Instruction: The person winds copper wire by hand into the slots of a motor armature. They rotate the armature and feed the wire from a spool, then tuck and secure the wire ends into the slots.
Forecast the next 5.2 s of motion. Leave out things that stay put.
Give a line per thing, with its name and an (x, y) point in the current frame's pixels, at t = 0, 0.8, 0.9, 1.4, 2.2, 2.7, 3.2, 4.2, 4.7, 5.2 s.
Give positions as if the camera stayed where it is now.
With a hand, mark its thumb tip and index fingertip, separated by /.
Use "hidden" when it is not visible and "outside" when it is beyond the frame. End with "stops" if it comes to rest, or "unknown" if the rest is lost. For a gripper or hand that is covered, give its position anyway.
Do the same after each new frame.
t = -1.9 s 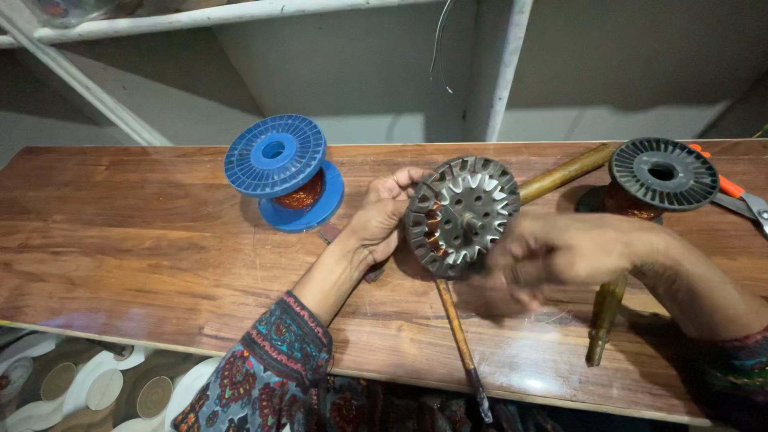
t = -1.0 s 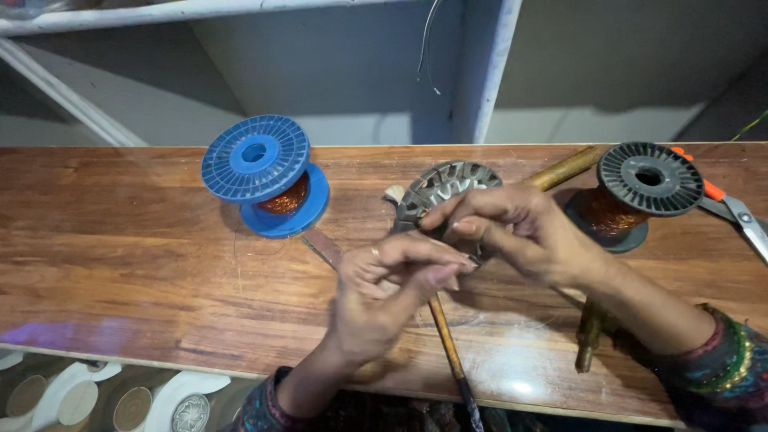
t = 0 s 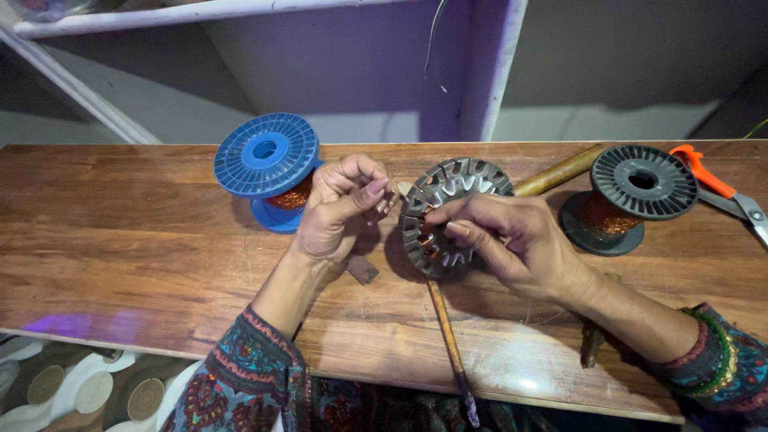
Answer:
slotted metal motor armature: (458, 217) (453, 217) (456, 215) (457, 216) (479, 204) stops
thin copper wire strand: (412, 203) (431, 197) (435, 195) (453, 210) hidden hidden hidden hidden (621, 222) (723, 120)
left hand: (381, 184)/(379, 184) (401, 196)/(403, 195) (404, 192)/(406, 192) (415, 191)/(418, 191) (458, 170)/(471, 144) (454, 179)/(476, 157) (460, 180)/(481, 152) (597, 241)/(609, 244) (600, 270)/(576, 280) (574, 392)/(541, 386)
right hand: (454, 229)/(462, 239) (472, 200)/(493, 226) (483, 200)/(509, 228) (481, 213)/(501, 234) (665, 172)/(685, 183) (656, 90)/(661, 99) (661, 105)/(663, 108) (626, 218)/(621, 164) (677, 117)/(678, 106) (659, 67)/(656, 79)

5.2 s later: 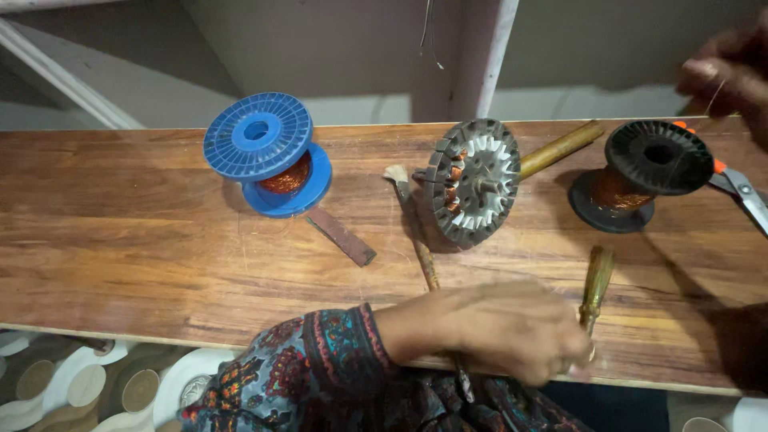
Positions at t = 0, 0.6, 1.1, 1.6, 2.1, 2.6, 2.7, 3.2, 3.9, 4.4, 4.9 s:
thin copper wire strand: (715, 96) hidden hidden hidden hidden hidden hidden hidden hidden (456, 170) (507, 175)
left hand: (568, 366)/(536, 362) (613, 294)/(638, 298) (607, 302)/(623, 312) (604, 274)/(596, 284) (596, 316)/(608, 309) (562, 295)/(550, 296) (553, 296)/(573, 298) (565, 325)/(581, 297) (421, 126)/(435, 102) (451, 176)/(457, 121) (487, 204)/(497, 160)
right hand: (653, 43)/(649, 57) (602, 153)/(555, 182) (608, 174)/(538, 172) (652, 161)/(638, 115) (650, 193)/(624, 162) (624, 74)/(599, 61) (615, 147)/(583, 136) (650, 131)/(640, 85) (660, 214)/(603, 181) (466, 197)/(480, 176) (531, 193)/(518, 188)

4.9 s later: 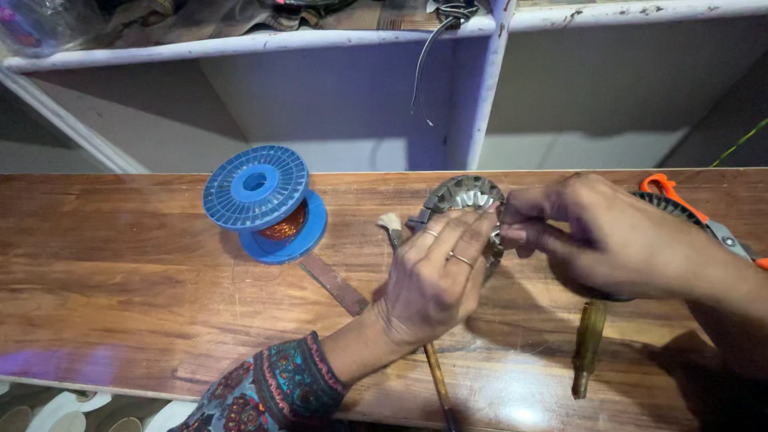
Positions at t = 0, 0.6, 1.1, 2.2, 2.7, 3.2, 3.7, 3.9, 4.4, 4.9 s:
slotted metal motor armature: (463, 230) (452, 239) (452, 239) (444, 248) (450, 242) stops
thin copper wire strand: (499, 222) (484, 245) (460, 246) (407, 226) (422, 218) (430, 213) (450, 222) (459, 226) (489, 238) (424, 227)
left hand: (480, 250)/(488, 209) (467, 266)/(486, 256) (450, 264)/(467, 264) (384, 216)/(383, 213) (400, 203)/(402, 204) (409, 202)/(412, 202) (423, 218)/(421, 213) (407, 209)/(404, 196) (479, 274)/(486, 265) (390, 204)/(409, 209)
right hand: (523, 240)/(511, 233) (486, 249)/(474, 220) (464, 257)/(445, 238) (452, 271)/(418, 241) (457, 252)/(448, 233) (465, 229)/(451, 217) (482, 246)/(481, 239) (525, 274)/(499, 275) (492, 206)/(489, 230) (453, 234)/(443, 233)

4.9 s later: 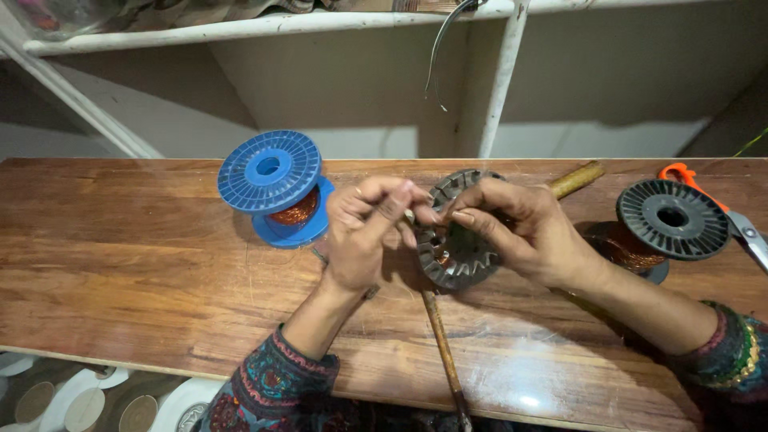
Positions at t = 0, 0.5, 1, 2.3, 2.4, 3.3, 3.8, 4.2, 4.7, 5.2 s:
thin copper wire strand: (434, 214) (432, 205) (436, 207) (460, 188) (460, 195) (463, 183) (450, 203) (457, 223) (469, 214) (480, 205)
left hand: (401, 190)/(420, 196) (404, 168)/(417, 181) (406, 173)/(419, 184) (429, 174)/(441, 182) (428, 174)/(439, 182) (434, 172)/(443, 185) (428, 180)/(438, 189) (436, 187)/(444, 194) (418, 164)/(434, 174) (464, 213)/(458, 197)
right hand: (463, 221)/(453, 220) (465, 226)/(451, 219) (466, 238)/(460, 234) (491, 195)/(491, 197) (488, 202)/(488, 199) (491, 185)/(480, 187) (474, 220)/(462, 223) (480, 240)/(471, 243) (550, 267)/(540, 268) (494, 213)/(491, 229)

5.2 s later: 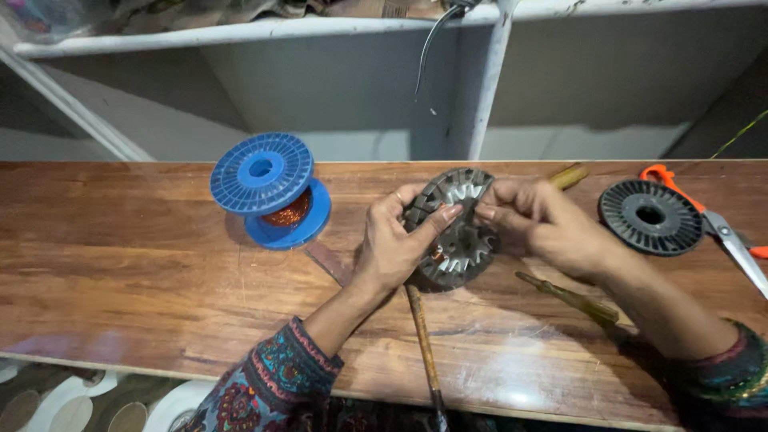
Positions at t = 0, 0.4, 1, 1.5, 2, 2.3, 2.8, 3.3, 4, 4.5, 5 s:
slotted metal motor armature: (454, 228) (458, 232) (469, 237) (473, 237) (475, 235) (480, 229) (481, 232) (487, 232) (480, 217) (484, 227) (488, 223)
long wooden paintbrush: (419, 318) (419, 318) (419, 318) (419, 318) (419, 318) (419, 318) (419, 318) (419, 318) (405, 315) (403, 312) (372, 299)
wooden-handled hammer: (564, 179) (564, 179) (564, 179) (564, 179) (564, 179) (564, 179) (564, 179) (549, 202) (540, 202) stops
thin copper wire strand: (470, 206) (458, 219) hidden hidden hidden hidden hidden hidden hidden hidden hidden
left hand: (454, 214)/(449, 199) (449, 220)/(450, 199) (469, 238)/(468, 199) (466, 249)/(469, 203) (461, 249)/(465, 201) (431, 207)/(432, 176) (432, 218)/(442, 193) (450, 226)/(453, 167) (406, 229)/(392, 186) (408, 258)/(399, 189) (373, 230)/(361, 203)
right hand: (484, 214)/(482, 230) (462, 256)/(467, 244) (480, 273)/(479, 260) (472, 271)/(493, 267) (471, 253)/(505, 274) (479, 240)/(520, 273) (482, 246)/(516, 272) (486, 247)/(505, 274) (484, 224)/(506, 258) (489, 227)/(512, 263) (500, 219)/(503, 258)

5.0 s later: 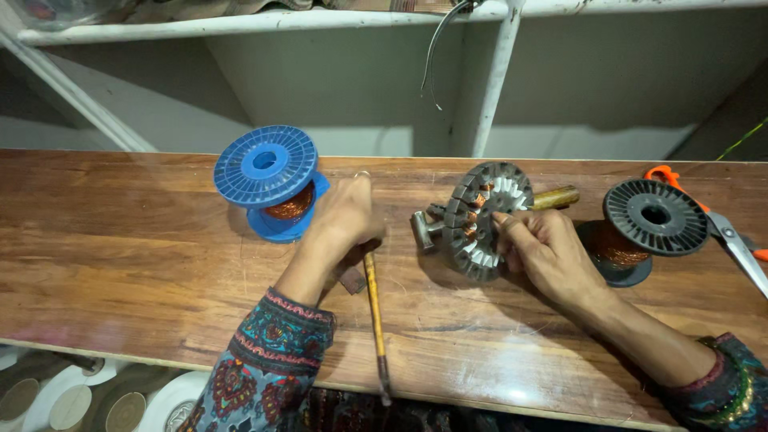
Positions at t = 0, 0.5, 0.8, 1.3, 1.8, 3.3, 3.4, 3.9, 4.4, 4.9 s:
slotted metal motor armature: (490, 221) (488, 222) (487, 224) (509, 205) (498, 211) (484, 251) (485, 251) (491, 230) (465, 233) (449, 240)
blue spool of copper wire: (274, 184) (235, 187) (242, 194) (242, 194) (250, 195) (418, 164) (419, 167) (416, 166) (417, 164) (409, 158)
wooden-handled hammer: (544, 200) (544, 200) (544, 200) (563, 214) stops
left hand: (374, 225)/(363, 199) (314, 169)/(303, 175) (351, 193)/(345, 188) (435, 223)/(434, 172) (183, 162)/(139, 155) (377, 114)/(389, 109) (379, 117)/(391, 112) (373, 119)/(382, 112) (382, 111)/(394, 105) (464, 227)/(417, 172)
right hand: (503, 217)/(504, 256) (506, 215)/(500, 253) (509, 220)/(498, 248) (528, 211)/(516, 241) (518, 219)/(507, 243) (499, 260)/(487, 281) (507, 259)/(492, 277) (509, 232)/(502, 263) (479, 233)/(472, 269) (456, 263)/(481, 283)

